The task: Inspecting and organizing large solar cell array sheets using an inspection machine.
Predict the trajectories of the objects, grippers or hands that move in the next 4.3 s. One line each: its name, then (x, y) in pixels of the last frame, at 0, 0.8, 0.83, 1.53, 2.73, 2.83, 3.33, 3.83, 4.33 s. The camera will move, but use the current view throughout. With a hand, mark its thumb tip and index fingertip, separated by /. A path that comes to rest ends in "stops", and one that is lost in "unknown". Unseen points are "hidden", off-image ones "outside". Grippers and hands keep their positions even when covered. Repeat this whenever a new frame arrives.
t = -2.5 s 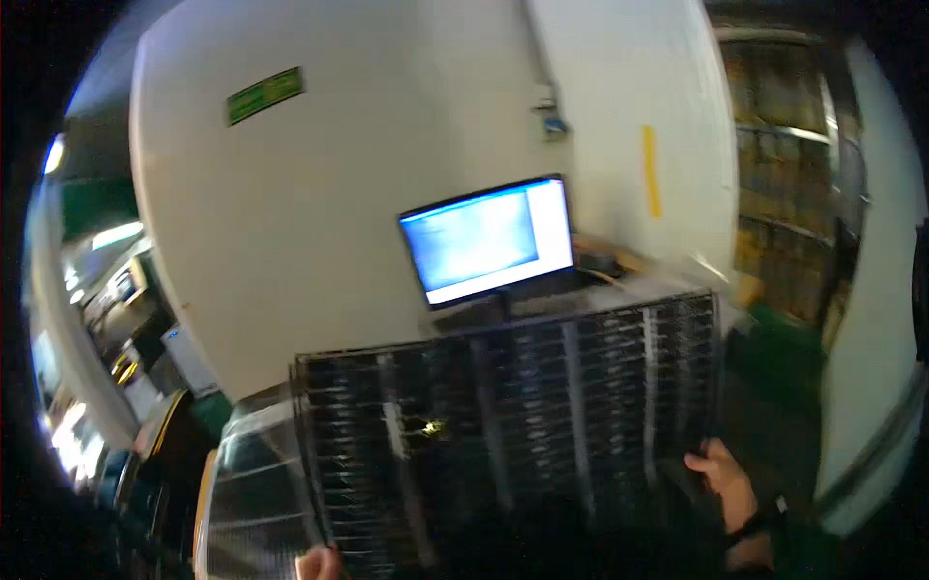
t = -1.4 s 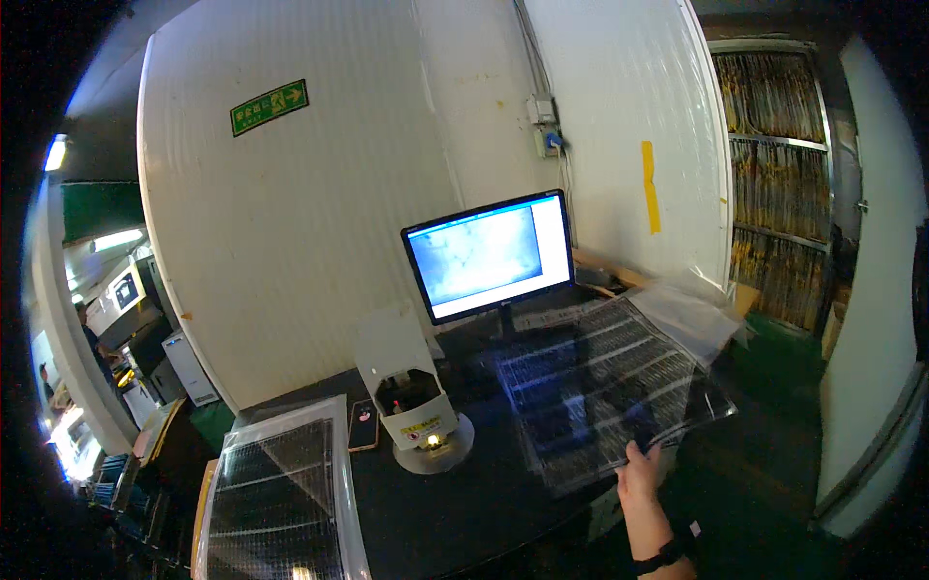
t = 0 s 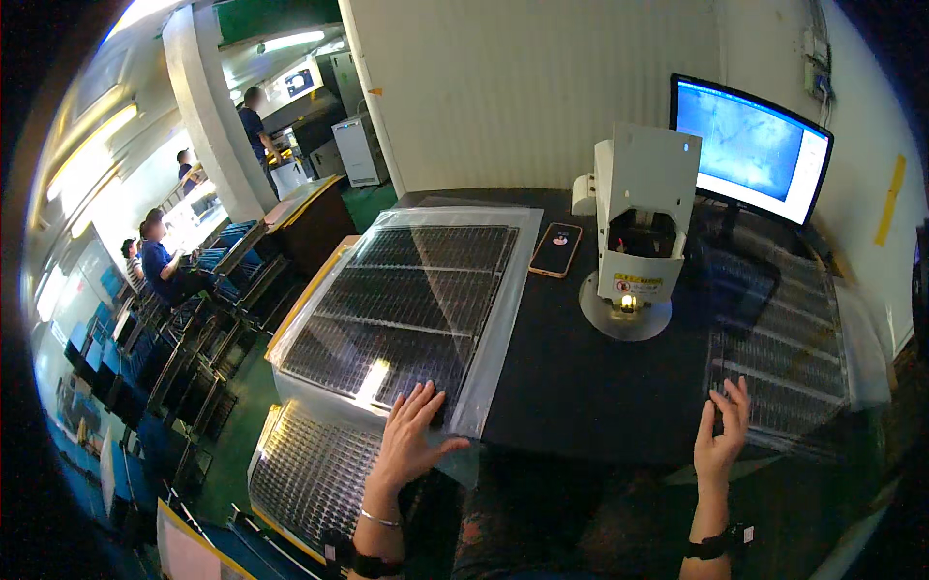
black patterned film sheets: (406, 312) (406, 312) (406, 312) (384, 338) (393, 168) (395, 173) (380, 373) (407, 416) (408, 418)
clear plastic sleeve: (414, 312) (409, 306) (411, 305) (283, 347) (427, 247) stops
left hand: (461, 442)/(440, 395) (400, 411)/(410, 397) (406, 415)/(416, 403) (427, 432)/(431, 423) (433, 428)/(458, 413) (397, 423)/(409, 408) (301, 459)/(294, 450) (315, 484)/(326, 474) (323, 489)/(333, 482)
right hand: (710, 406)/(713, 395) (717, 407)/(718, 401) (718, 407)/(718, 401) (630, 432)/(642, 398) (684, 380)/(693, 347) (697, 397)/(695, 363) (588, 472)/(583, 452) (566, 476)/(575, 446) (594, 454)/(588, 447)

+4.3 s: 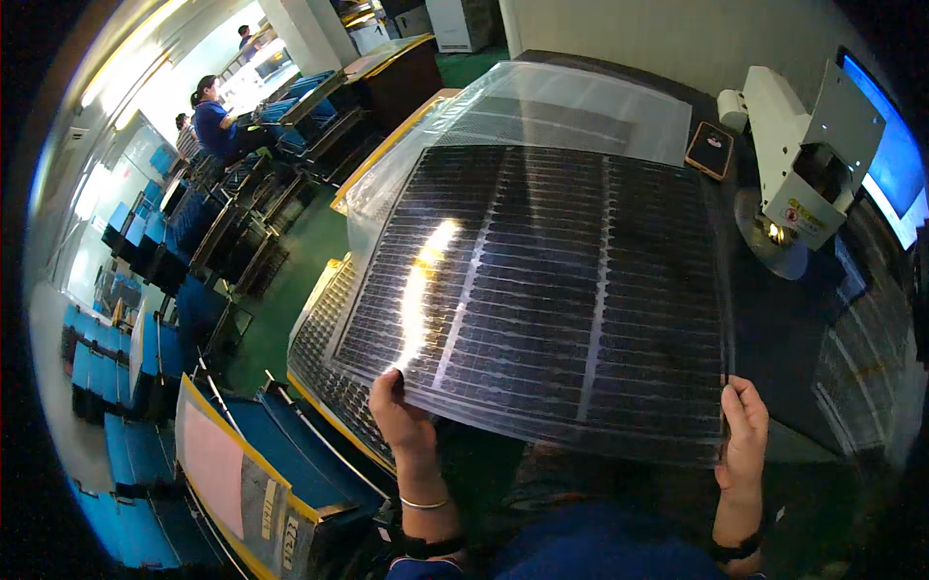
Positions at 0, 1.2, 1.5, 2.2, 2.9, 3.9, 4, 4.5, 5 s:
black patterned film sheets: (540, 293) (594, 293) (566, 293) (527, 288) (503, 304) (442, 160) (586, 225) (581, 299) (562, 297)
left hand: (392, 370)/(407, 362) (411, 357)/(405, 343) (407, 362)/(410, 355) (435, 361)/(413, 349) (436, 362)/(416, 352) (331, 362)/(333, 344) (487, 391)/(501, 380) (524, 430)/(541, 422) (516, 476)/(514, 469)
right hand: (730, 390)/(723, 379) (717, 399)/(714, 384) (708, 400)/(709, 382) (712, 393)/(715, 373) (710, 385)/(715, 353) (682, 434)/(676, 398) (699, 429)/(676, 398) (651, 408)/(644, 372) (665, 403)/(670, 351)

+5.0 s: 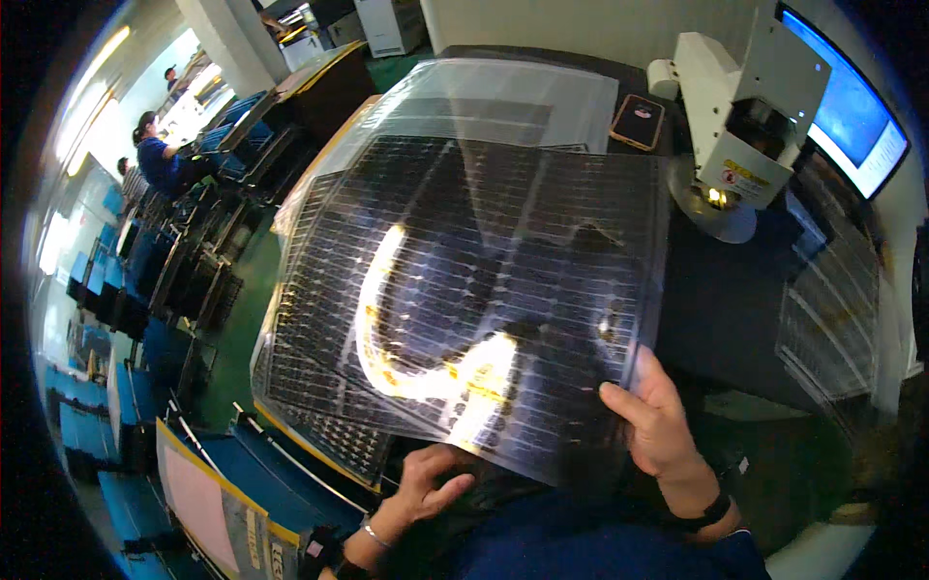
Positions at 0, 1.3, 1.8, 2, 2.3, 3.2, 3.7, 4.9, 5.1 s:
black patterned film sheets: (472, 297) (518, 258) (575, 227) (579, 223) (583, 221) (615, 210) (480, 270) (459, 271) (467, 265)
left hand: (464, 479)/(463, 471) (432, 432)/(392, 398) (490, 435)/(437, 387) (489, 436)/(436, 387) (490, 437)/(438, 386) (513, 457)/(451, 400) (325, 389)/(327, 370) (303, 374)/(300, 370) (311, 373)/(305, 361)
right hand: (599, 390)/(600, 335) (758, 369)/(769, 312) (805, 383)/(813, 345) (804, 384)/(811, 351) (803, 387)/(808, 361) (796, 403)/(798, 383) (660, 377)/(638, 349) (670, 320)/(670, 296) (694, 315)/(693, 291)

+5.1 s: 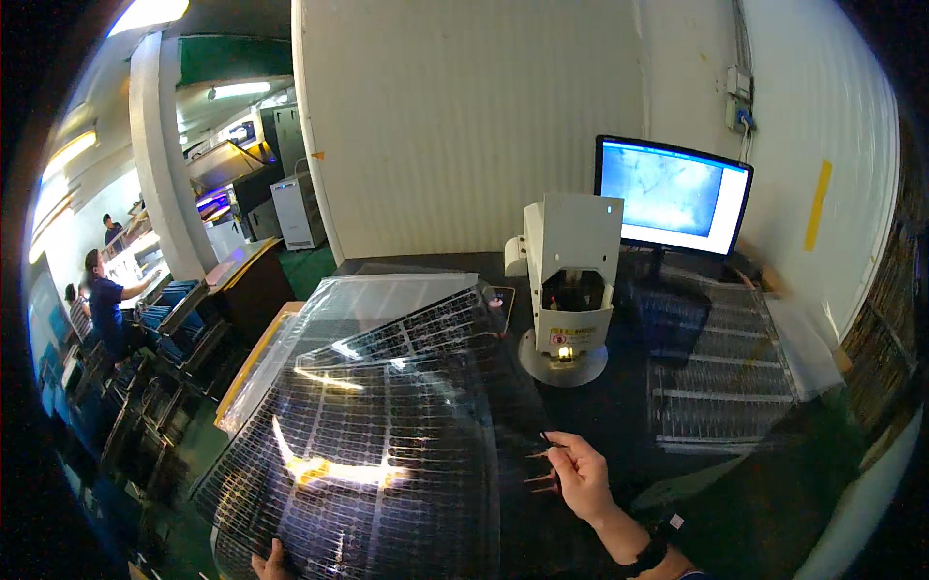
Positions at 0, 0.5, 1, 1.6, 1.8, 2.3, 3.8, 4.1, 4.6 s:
black patterned film sheets: (377, 457) (396, 455) (392, 458) (396, 459) (396, 454) (374, 422) (360, 403) (358, 403) (396, 495)
left hand: (276, 543)/(269, 535) (280, 540)/(275, 528) (280, 542)/(271, 536) (279, 542)/(275, 537) (273, 541)/(267, 537) (273, 544)/(262, 536) (256, 550)/(247, 541) (259, 553)/(243, 541) (269, 561)/(263, 546)
right hand: (552, 452)/(547, 435) (569, 448)/(564, 432) (573, 447)/(569, 433) (581, 444)/(577, 428) (588, 443)/(586, 427) (626, 435)/(625, 417) (649, 453)/(647, 431) (650, 458)/(649, 437) (534, 523)/(525, 519)

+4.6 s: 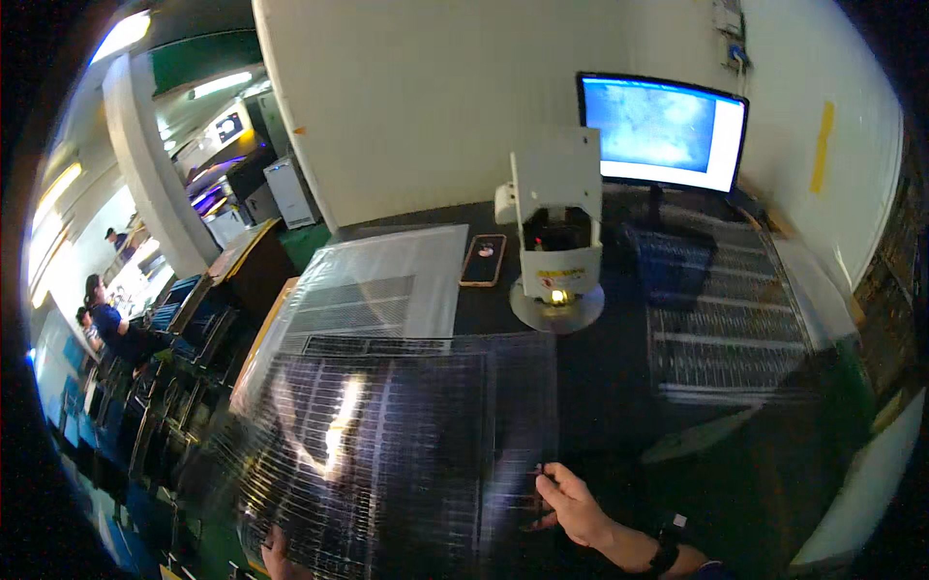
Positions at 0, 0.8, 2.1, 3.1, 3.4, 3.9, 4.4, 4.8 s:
black patterned film sheets: (399, 457) (432, 456) (471, 434) (476, 428) (476, 428) (476, 428) (474, 430) (478, 442)
left hand: (284, 535)/(278, 521) (310, 548)/(313, 529) (323, 530)/(323, 520) (324, 531)/(324, 516) (326, 531)/(326, 517) stops
right hand: (538, 481)/(530, 477) (564, 510)/(562, 480) (610, 494)/(604, 504) (619, 475)/(612, 487) (619, 474)/(612, 486) (619, 474)/(612, 484) (612, 479)/(613, 489) (616, 527)/(603, 497)

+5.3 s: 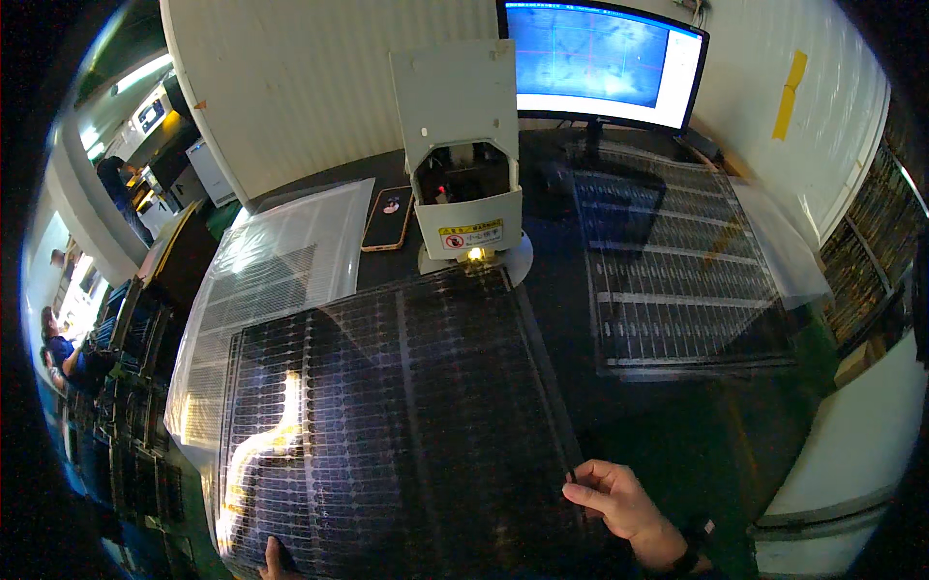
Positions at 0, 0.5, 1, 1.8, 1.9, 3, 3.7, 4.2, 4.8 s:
black patterned film sheets: (395, 432) (399, 422) (399, 420) (384, 432) (369, 439) (595, 415) (617, 409) (611, 400) (609, 395)
left hand: (275, 553)/(271, 536) (279, 543)/(273, 528) (280, 540)/(273, 526) (290, 542)/(278, 532) (280, 539)/(268, 528) (442, 551)/(436, 558) (445, 519)/(437, 551) (433, 491)/(417, 533) (429, 481)/(415, 525)
right hand: (566, 489)/(565, 485) (570, 475)/(567, 470) (570, 473)/(568, 470) (561, 471)/(559, 452) (563, 479)/(561, 446) (792, 485)/(799, 446) (787, 452)/(785, 420) (785, 438)/(778, 409) (782, 434)/(775, 407)

